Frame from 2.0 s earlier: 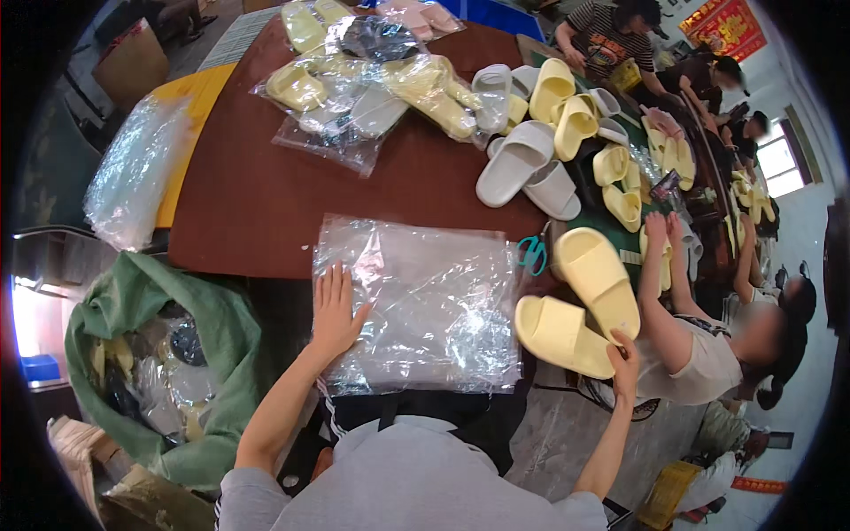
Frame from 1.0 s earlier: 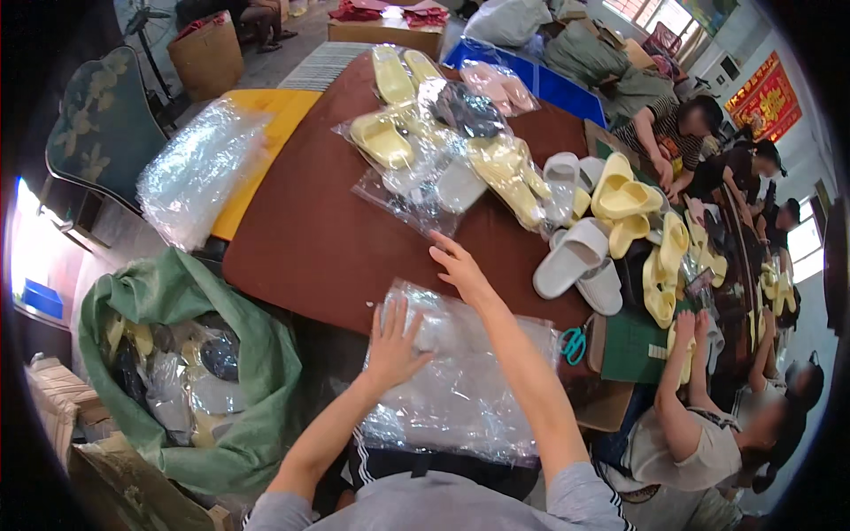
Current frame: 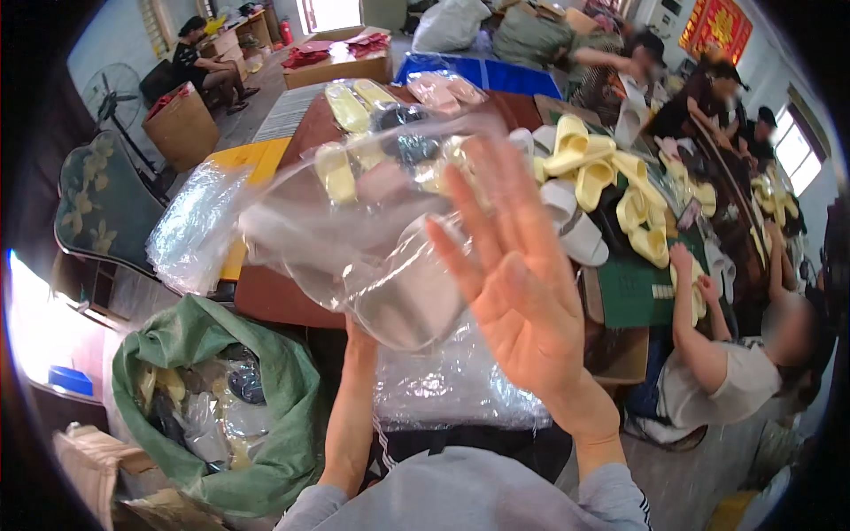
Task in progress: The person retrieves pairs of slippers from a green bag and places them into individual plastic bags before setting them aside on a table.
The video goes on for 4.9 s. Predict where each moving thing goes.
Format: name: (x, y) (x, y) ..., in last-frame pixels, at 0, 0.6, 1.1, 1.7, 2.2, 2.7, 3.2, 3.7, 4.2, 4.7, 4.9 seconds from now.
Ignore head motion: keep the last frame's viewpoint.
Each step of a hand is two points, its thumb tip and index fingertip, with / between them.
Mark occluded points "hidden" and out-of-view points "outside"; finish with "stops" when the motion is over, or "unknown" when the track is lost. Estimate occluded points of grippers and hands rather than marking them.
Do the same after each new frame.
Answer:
pair of white slippers: (365, 265) (460, 341) (464, 341) (445, 344) (452, 343) (474, 347) (615, 322) (624, 147) (603, 131) hidden hidden
clear plastic bag: (379, 232) (467, 344) (468, 345) (455, 345) (457, 345) (470, 350) (467, 347) (463, 347) hidden hidden hidden
pair of yellow slippers: (452, 162) (452, 162) (452, 162) (452, 162) (452, 162) (452, 162) (452, 162) (452, 162) (446, 168) (464, 187) (461, 229)
clear plastic bag: (468, 172) (468, 172) (468, 172) (468, 172) (468, 172) (468, 172) (468, 172) (468, 172) (461, 172) (479, 181) (473, 208)
left hand: (366, 277)/(372, 259) (396, 320)/(377, 292) (402, 333)/(389, 309) (387, 323)/(372, 304) (382, 369)/(372, 332) (417, 333)/(401, 306) (430, 345)/(414, 312) (432, 349)/(416, 312) (432, 352)/(415, 314) (443, 343)/(433, 314) (451, 337)/(477, 339)
right hand: (517, 253)/(503, 146) (562, 396)/(575, 375) (527, 343)/(531, 328) (507, 378)/(501, 340) (510, 361)/(509, 340) (522, 359)/(520, 344) (660, 356)/(664, 343) (627, 181)/(650, 185) (494, 196)/(500, 201) (527, 123)/(535, 115) (532, 168)/(543, 154)

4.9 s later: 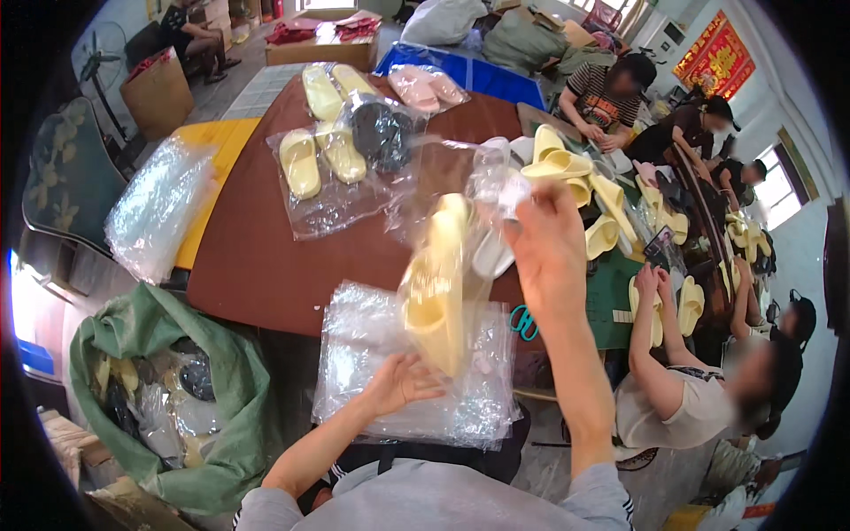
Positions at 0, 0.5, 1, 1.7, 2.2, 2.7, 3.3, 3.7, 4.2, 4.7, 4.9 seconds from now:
pair of yellow slippers: (437, 285) (447, 329) (399, 361) (398, 361) (406, 354) (453, 360) (575, 257) (582, 173) (566, 174) stops
clear plastic bag: (450, 246) (490, 322) (422, 366) (416, 365) (420, 359) (423, 362) (420, 361) (420, 361) hidden hidden hidden
left hand: (409, 352)/(436, 356) (381, 325)/(390, 311) (340, 320)/(335, 321) (338, 317)/(337, 319) (352, 331)/(341, 300) (376, 348)/(366, 317) (390, 367)/(387, 332) (412, 395)/(407, 358) (383, 364)/(376, 332) (303, 222)/(302, 212) (317, 181)/(325, 167)
right hand: (522, 206)/(536, 190) (647, 368)/(631, 324) (508, 424)/(501, 417) (459, 379)/(458, 340) (458, 380)/(454, 359) (506, 380)/(505, 367) (608, 310)/(611, 295) (542, 237)/(551, 217) (427, 380)/(424, 346) (414, 408)/(401, 385) (421, 411)/(411, 389)

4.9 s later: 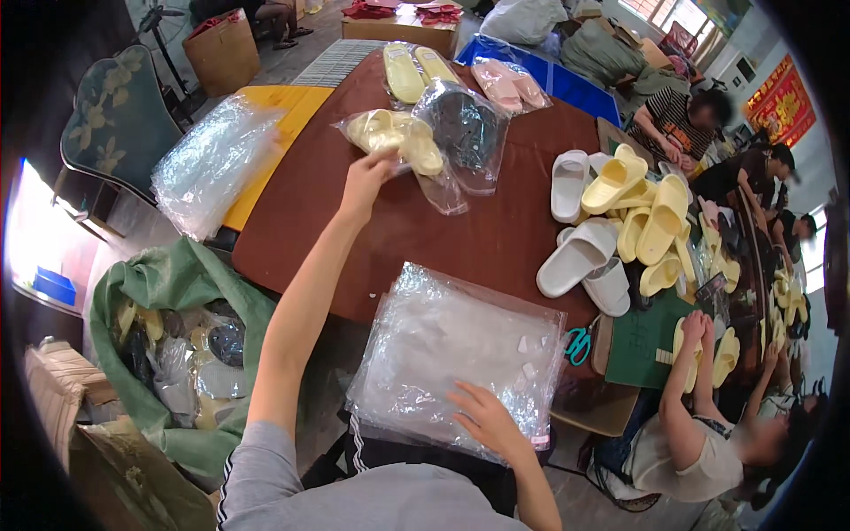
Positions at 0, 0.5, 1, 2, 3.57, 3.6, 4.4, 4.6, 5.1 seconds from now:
pair of yellow slippers: (396, 139) (439, 197) (452, 337) (443, 345) (467, 354) (469, 354) (597, 386) (623, 337) (654, 244)
clear plastic bag: (409, 155) (478, 185) (475, 351) (463, 357) (465, 361) (467, 362) (469, 367) (470, 370) hidden
left hand: (389, 164)/(398, 151) (435, 176)/(438, 136) (494, 490)/(524, 435) (429, 374)/(421, 327) (401, 376)/(394, 341) (402, 375)/(395, 341) (421, 352)/(421, 318) (425, 357)/(423, 320) (427, 361)/(423, 322)
right hand: (457, 418)/(452, 395) (477, 411)/(476, 384) (568, 407)/(575, 388) (515, 391)/(507, 375) (511, 376)/(512, 357) (513, 376)/(514, 357) (620, 426)/(629, 413) (633, 383)/(645, 372) (654, 269)/(663, 269)

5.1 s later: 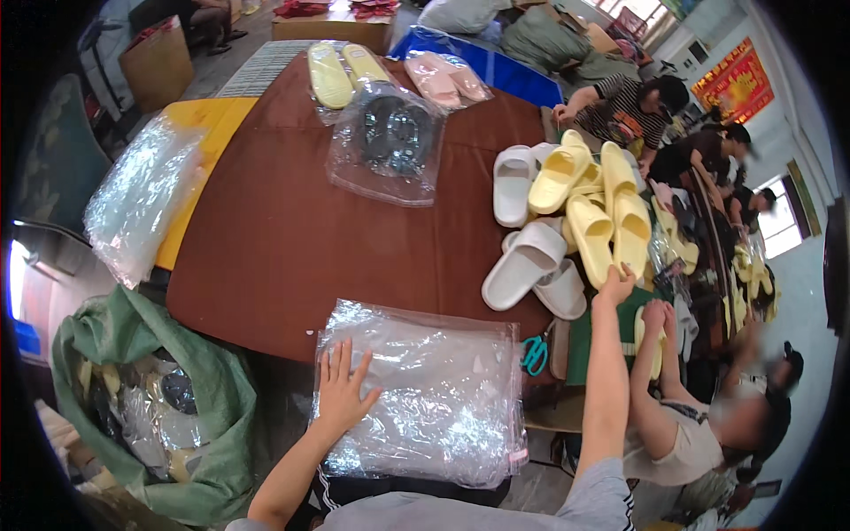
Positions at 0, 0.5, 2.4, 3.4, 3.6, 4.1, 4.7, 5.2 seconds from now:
pair of yellow slippers: (611, 236) (586, 256) stops
pair of black slippers: (393, 133) (393, 133) (401, 395) (399, 392) (395, 389) (400, 389) (408, 387) (429, 389)
clear plastic bag: (386, 147) (386, 147) (425, 396) (419, 392) stops
left hand: (378, 391)/(368, 352) (378, 388)/(367, 349) (324, 364)/(350, 362) (338, 388)/(342, 366) (339, 384)/(337, 360) (341, 385)/(343, 360) (334, 359)/(351, 358) (363, 374)/(354, 341)
right hand: (612, 265)/(623, 264) (485, 256)/(481, 242) (540, 364)/(530, 365) (493, 374)/(485, 360) (476, 385)/(466, 366) (464, 406)/(455, 375) (458, 415)/(465, 382) (477, 407)/(480, 387)

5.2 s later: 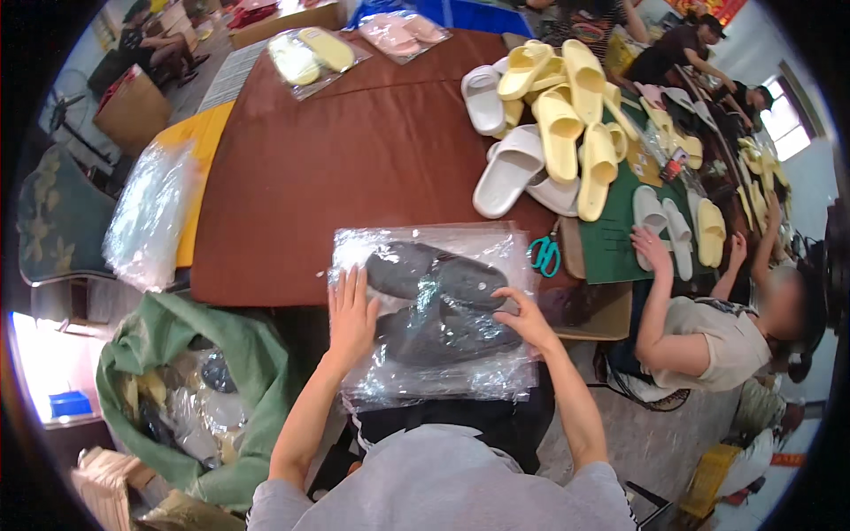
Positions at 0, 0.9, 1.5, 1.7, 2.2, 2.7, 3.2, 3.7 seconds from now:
pair of black slippers: (441, 304) (621, 148) (583, 114) (593, 120) stops
stack of clear plastic bags: (433, 365) (433, 365) (433, 365) (433, 365) (433, 365) (420, 318) (420, 340) (398, 315)
left hand: (375, 303)/(361, 272) (388, 312)/(372, 277) (386, 316)/(368, 281) (389, 309)/(373, 273) (392, 301)/(379, 269) (344, 304)/(340, 311) (350, 307)/(354, 305) (331, 270)/(335, 265)
right hand: (496, 320)/(495, 299) (645, 198)/(653, 194) (591, 148)/(605, 137) (581, 188)/(594, 166) (446, 293)/(441, 263) (426, 247)/(423, 237) (419, 273)/(418, 263) (458, 260)/(460, 242)

